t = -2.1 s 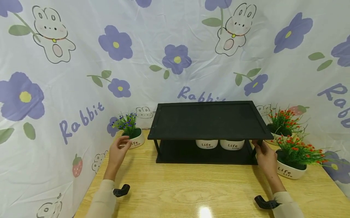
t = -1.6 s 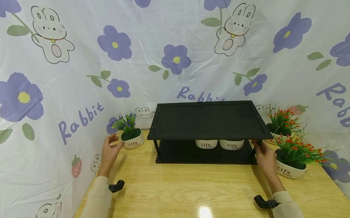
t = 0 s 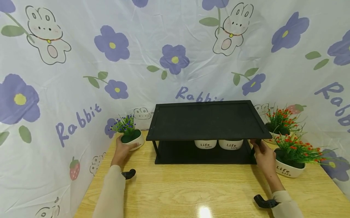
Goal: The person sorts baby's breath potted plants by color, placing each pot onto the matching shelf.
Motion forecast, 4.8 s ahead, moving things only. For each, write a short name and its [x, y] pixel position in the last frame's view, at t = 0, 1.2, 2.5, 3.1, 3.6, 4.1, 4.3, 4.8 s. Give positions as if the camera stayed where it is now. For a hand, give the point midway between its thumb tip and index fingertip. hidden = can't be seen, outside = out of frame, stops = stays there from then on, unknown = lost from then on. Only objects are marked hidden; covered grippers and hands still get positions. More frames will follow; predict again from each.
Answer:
white pot with purple flowers: [131, 136] [131, 137] [124, 139] [123, 143] [124, 147] [128, 150] [131, 151] [139, 152]
left hand: [127, 138] [127, 139] [120, 142] [120, 146] [122, 150] [126, 153] [128, 153] [137, 153]

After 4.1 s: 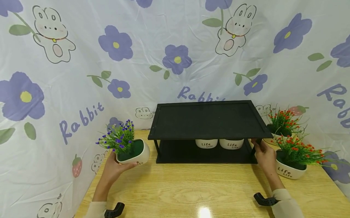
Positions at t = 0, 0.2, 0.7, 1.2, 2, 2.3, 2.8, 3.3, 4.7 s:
white pot with purple flowers: [130, 148] [133, 149] [141, 150] [152, 151] [175, 162] [178, 163] [178, 158] [178, 155] [180, 145]
left hand: [127, 152] [130, 151] [138, 152] [149, 152] [171, 163] [173, 163] [172, 158] [172, 154] [173, 141]

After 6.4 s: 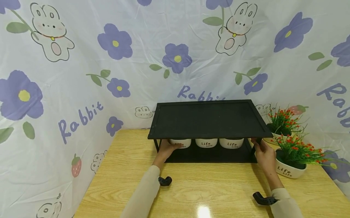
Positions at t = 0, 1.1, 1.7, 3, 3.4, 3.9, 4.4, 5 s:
left hand: [173, 136] [165, 138] [153, 145] [155, 142] stops
right hand: [247, 139] [248, 139] [248, 139] [248, 139] [247, 140] [256, 147] [267, 155] [287, 167]

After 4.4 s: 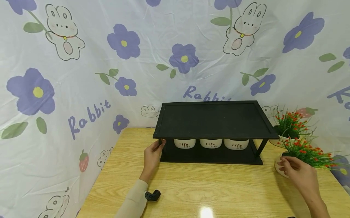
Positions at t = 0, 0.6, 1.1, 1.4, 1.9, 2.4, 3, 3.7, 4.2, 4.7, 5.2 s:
white pot with red-orange flowers: [300, 160] [300, 160] [300, 160] [300, 160] [298, 163] [298, 163] [298, 163] [305, 157] [309, 152] [312, 144] [313, 135]
right hand: [274, 157] [294, 170] [312, 170] [305, 164] [291, 158] [288, 158] [289, 157] [297, 152] [300, 146] [310, 139] [312, 134]

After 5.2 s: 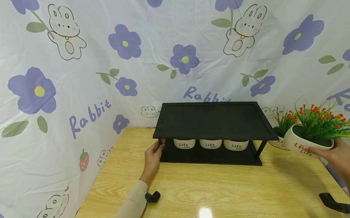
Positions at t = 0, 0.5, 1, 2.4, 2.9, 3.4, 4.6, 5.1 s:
white pot with red-orange flowers: [312, 136] [305, 123] [286, 112] [216, 104] [199, 101] [186, 102] [179, 108] [179, 108]
right hand: [311, 135] [302, 122] [281, 112] [211, 104] [196, 102] [185, 102] [177, 107] [180, 107]

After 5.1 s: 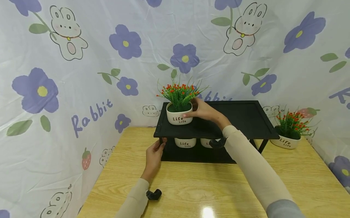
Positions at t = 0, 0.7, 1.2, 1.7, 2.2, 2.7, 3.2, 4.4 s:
right hand: [181, 106] [211, 103] [241, 105] [268, 116] [291, 126] [314, 129] [305, 132] [286, 134]

